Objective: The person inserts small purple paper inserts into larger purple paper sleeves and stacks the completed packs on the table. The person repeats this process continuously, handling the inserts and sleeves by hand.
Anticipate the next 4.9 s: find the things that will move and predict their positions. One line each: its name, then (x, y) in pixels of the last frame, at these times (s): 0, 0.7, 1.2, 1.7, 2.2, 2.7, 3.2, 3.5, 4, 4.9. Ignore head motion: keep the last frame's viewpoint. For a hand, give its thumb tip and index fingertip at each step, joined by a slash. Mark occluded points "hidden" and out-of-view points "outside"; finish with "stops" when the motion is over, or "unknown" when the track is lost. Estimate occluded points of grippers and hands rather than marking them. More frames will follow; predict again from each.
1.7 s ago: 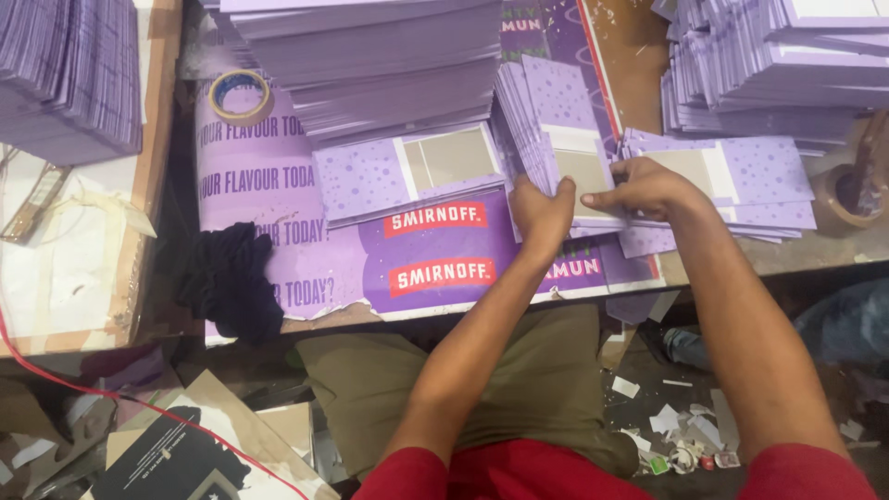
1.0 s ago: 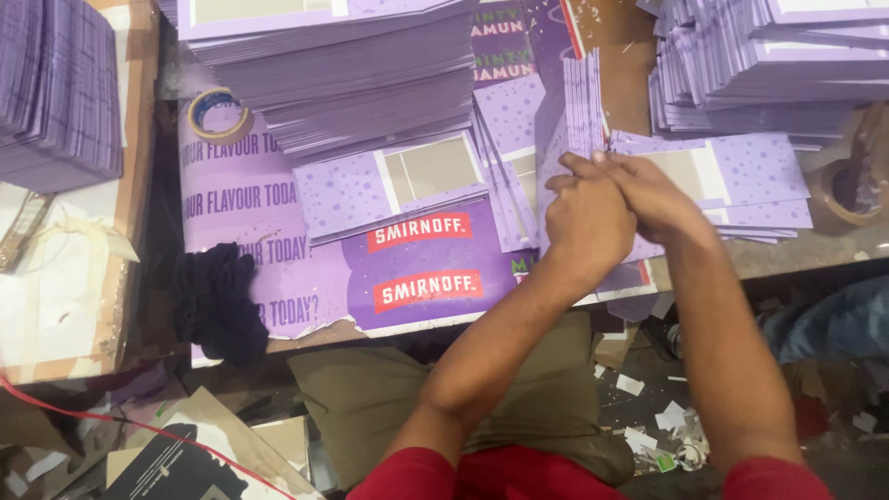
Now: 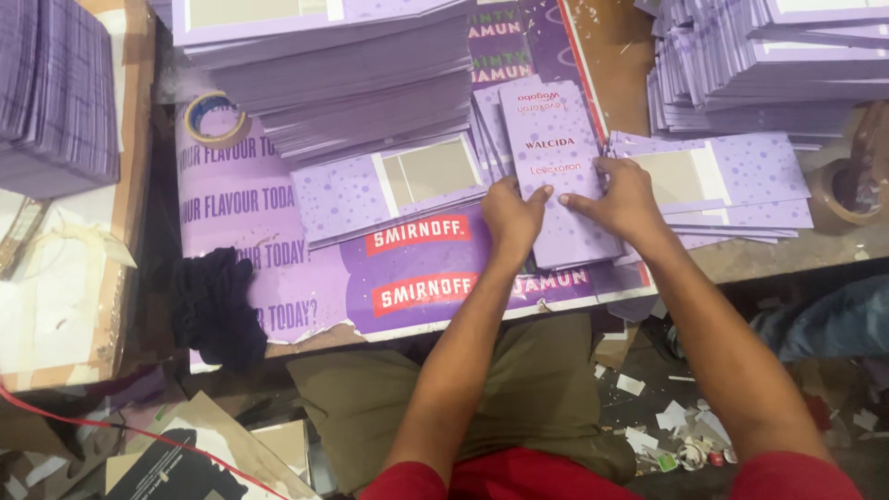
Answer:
bundle of purple printed sleeves: (558, 174) (567, 172) (527, 171) (527, 171) (556, 168) (559, 173) (582, 146) (656, 111) (667, 163) (557, 168)
purple dotted sleeve with grey panel: (558, 169) (526, 172) (464, 262) (444, 200) (555, 167) hidden hidden hidden hidden hidden
left hand: (549, 184)/(530, 175) (505, 169)/(491, 161) (458, 299)/(450, 306) (416, 299)/(400, 297) (546, 197)/(522, 181) (564, 179)/(556, 180) (596, 188)/(566, 173) (595, 201)/(567, 144) (597, 212)/(572, 176) (512, 214)/(485, 227)
right hand: (567, 198)/(601, 162) (585, 181)/(591, 163) (545, 272)/(538, 231) (435, 342)/(432, 284) (590, 255)/(618, 175) (570, 206)/(581, 187) (597, 187)/(607, 136) (605, 190)/(631, 129) (594, 202)/(611, 161) (563, 180)/(539, 124)

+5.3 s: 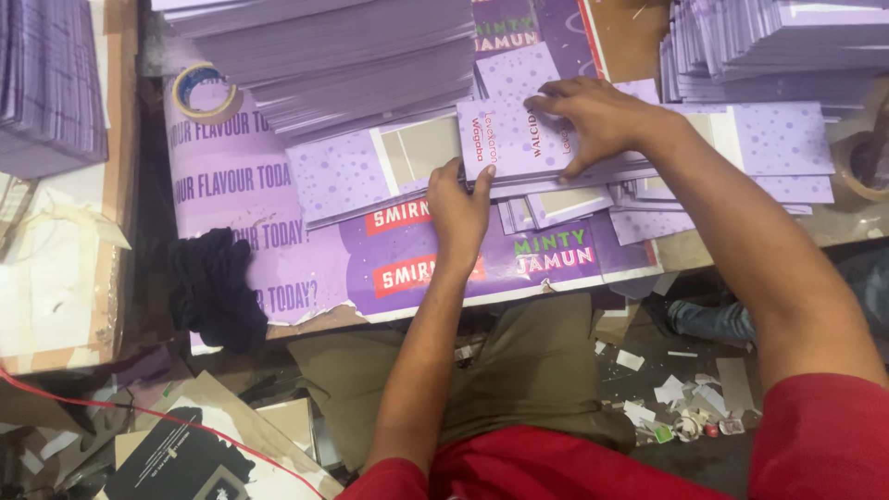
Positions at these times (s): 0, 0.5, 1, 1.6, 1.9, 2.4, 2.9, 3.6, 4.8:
black cloth: (218, 289) (218, 289) (218, 289) (189, 274) (339, 274) (291, 263) (416, 276) (390, 276) (321, 293)
purple dotted sleeve with grey panel: hidden (565, 124) (517, 116) (413, 258) (415, 270) (434, 269) (398, 276) (393, 272) (394, 286)
left hand: (491, 167)/(465, 158) (504, 179)/(469, 153) (441, 209)/(421, 197) (227, 277)/(199, 259) (406, 259)/(402, 238) (368, 257)/(345, 248) (485, 271)/(473, 254) (439, 280)/(438, 247) (361, 288)/(354, 266)
right hand: (569, 182)/(530, 98) (580, 164)/(539, 104) (534, 191)/(494, 87) (417, 308)/(394, 248) (428, 319)/(409, 234) (496, 313)/(512, 239) (488, 318)/(493, 259) (483, 305)/(485, 223) (461, 333)/(429, 281)

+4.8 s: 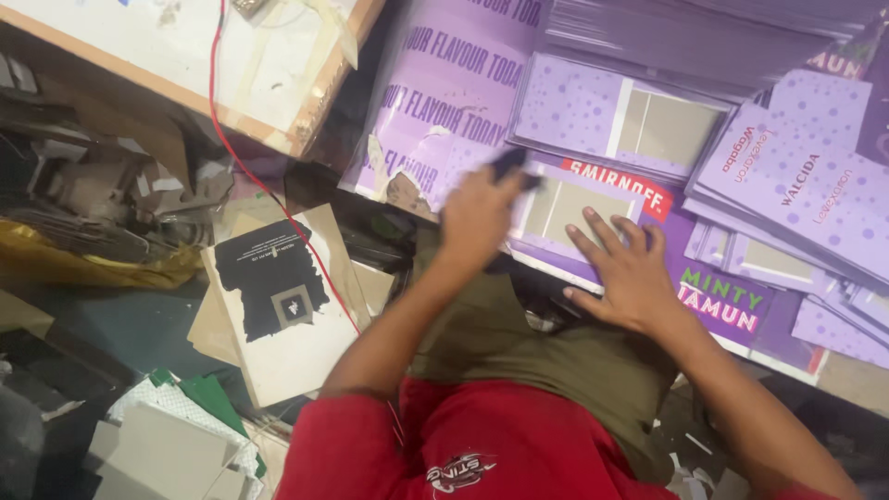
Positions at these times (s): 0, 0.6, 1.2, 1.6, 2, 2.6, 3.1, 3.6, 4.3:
black cloth: (506, 169) (404, 136) stops
purple dotted sleeve with grey panel: (535, 206) (519, 195) (525, 186) (548, 200) (540, 199) (530, 111) (627, 97) (644, 96) (654, 113)
left hand: (507, 187)/(517, 162) (486, 161)/(429, 121) (482, 170)/(475, 149) (494, 184)/(489, 173) (474, 173)/(466, 170) (441, 112)/(429, 87) (536, 70)/(512, 37) (533, 63)/(475, 26) (797, 238)/(799, 143)
right hand: (567, 287)/(571, 223) (528, 254)/(522, 197) (526, 238)/(518, 186) (510, 232)/(506, 185) (511, 236)/(506, 195) (711, 206)/(791, 145) (746, 218)/(798, 156) (797, 231)/(828, 119) (857, 253)/outside

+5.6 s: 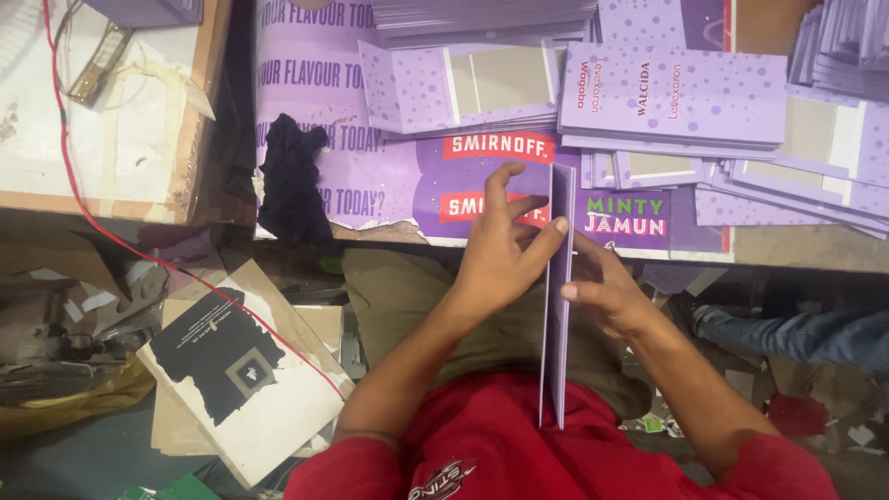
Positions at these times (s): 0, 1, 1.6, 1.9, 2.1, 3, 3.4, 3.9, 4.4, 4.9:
black cloth: (293, 181) (293, 181) (293, 181) (293, 181) (293, 181) (531, 195) (335, 222) (293, 223) (285, 222) (258, 212)
purple dotted sleeve with grey panel: (565, 292) (571, 300) (881, 187) (854, 192) (671, 205) (446, 219) (446, 216) (445, 225) (439, 237) (459, 212)
purple dotted sleeve with grey panel: hidden hidden (591, 194) (668, 96) (681, 110) stops
left hand: (564, 223)/(518, 166) (547, 238)/(519, 188) (535, 146)/(521, 108) (657, 7)/outside (570, 84)/(589, 67) (538, 223)/(544, 181) (329, 225)/(311, 194) (370, 213)/(356, 190) (332, 207)/(298, 198) (320, 221)/(289, 198)
right hand: (569, 291)/(547, 232) (578, 303)/(554, 239) (756, 166)/(865, 29) outside/(821, 98) (653, 253)/(655, 160) (524, 266)/(522, 237) (511, 255)/(512, 211) (518, 268)/(531, 189) (503, 260)/(507, 205) (544, 250)/(497, 223)

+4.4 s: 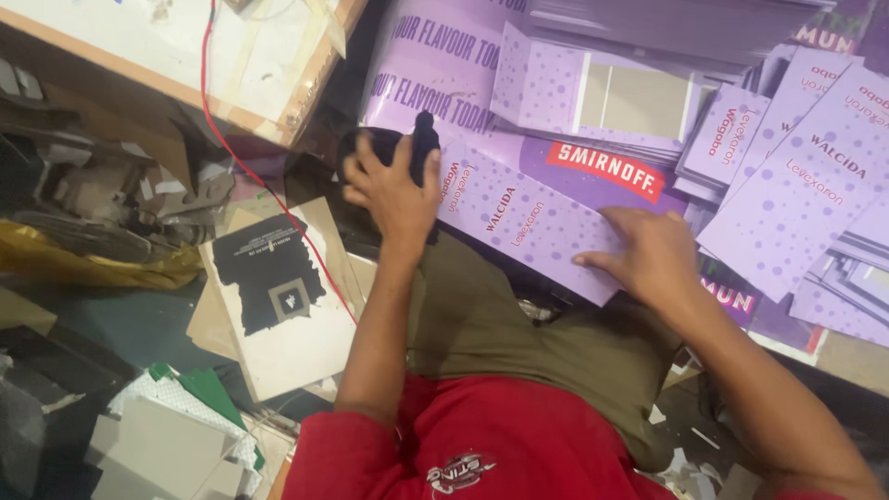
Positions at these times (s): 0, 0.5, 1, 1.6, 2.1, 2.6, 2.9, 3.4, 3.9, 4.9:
black cloth: (396, 156) (389, 138) (430, 135) (391, 142) stops
purple dotted sleeve with grey panel: (521, 222) (546, 205) (541, 196) (525, 203) (582, 218) (535, 204) (591, 219) (565, 214) (549, 205) (604, 87)
left hand: (428, 157)/(401, 136) (422, 166)/(403, 133) (445, 145)/(436, 116) (487, 177)/(438, 144) (592, 210)/(581, 181) (478, 184)/(469, 169) (549, 191)/(539, 167) (524, 202)/(514, 186) (482, 175)/(473, 173) (528, 52)/(497, 2)
right hand: (578, 266)/(601, 215) (617, 271)/(583, 229) (619, 269)/(582, 223) (526, 252)/(517, 202) (548, 220)/(554, 203) (535, 236)/(529, 203) (538, 234)/(535, 208) (529, 239)/(512, 208) (526, 236)/(510, 206) (633, 155)/(642, 128)

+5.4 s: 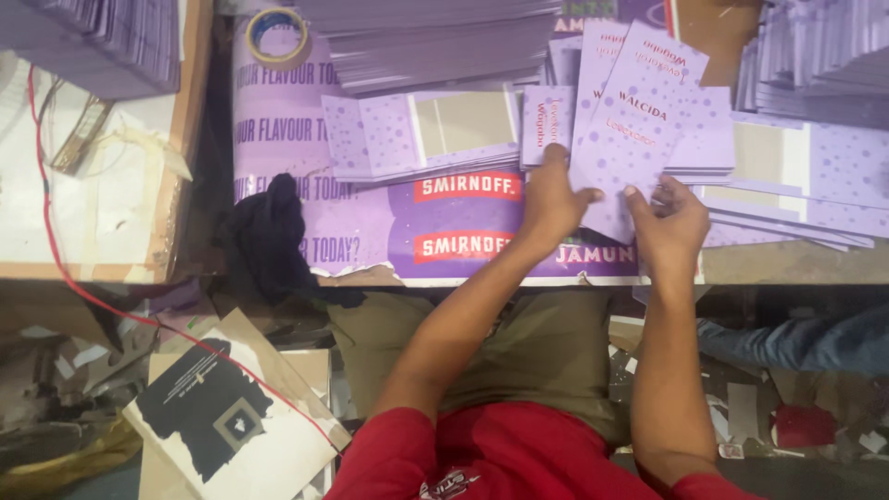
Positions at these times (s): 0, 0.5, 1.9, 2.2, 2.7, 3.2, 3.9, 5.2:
black cloth: (269, 239) (269, 239) (200, 261) (389, 238) (276, 247) stops
purple dotted sleeve with grey panel: (632, 132) (547, 127) (416, 271) (409, 261) (414, 250) (457, 236) (441, 242) (413, 135)
left hand: (603, 189)/(570, 160) (527, 218)/(513, 195) (207, 288)/(186, 265) (379, 259)/(383, 227) (365, 246)/(307, 230) (396, 239)/(373, 223) (373, 259)/(361, 252) (327, 163)/(319, 163)
right hand: (634, 191)/(668, 176) (645, 206)/(652, 177) (516, 270)/(497, 276) (506, 286)/(469, 288) (498, 294)/(465, 282) (445, 277)/(425, 255) (428, 285)/(407, 259) (539, 164)/(559, 127)

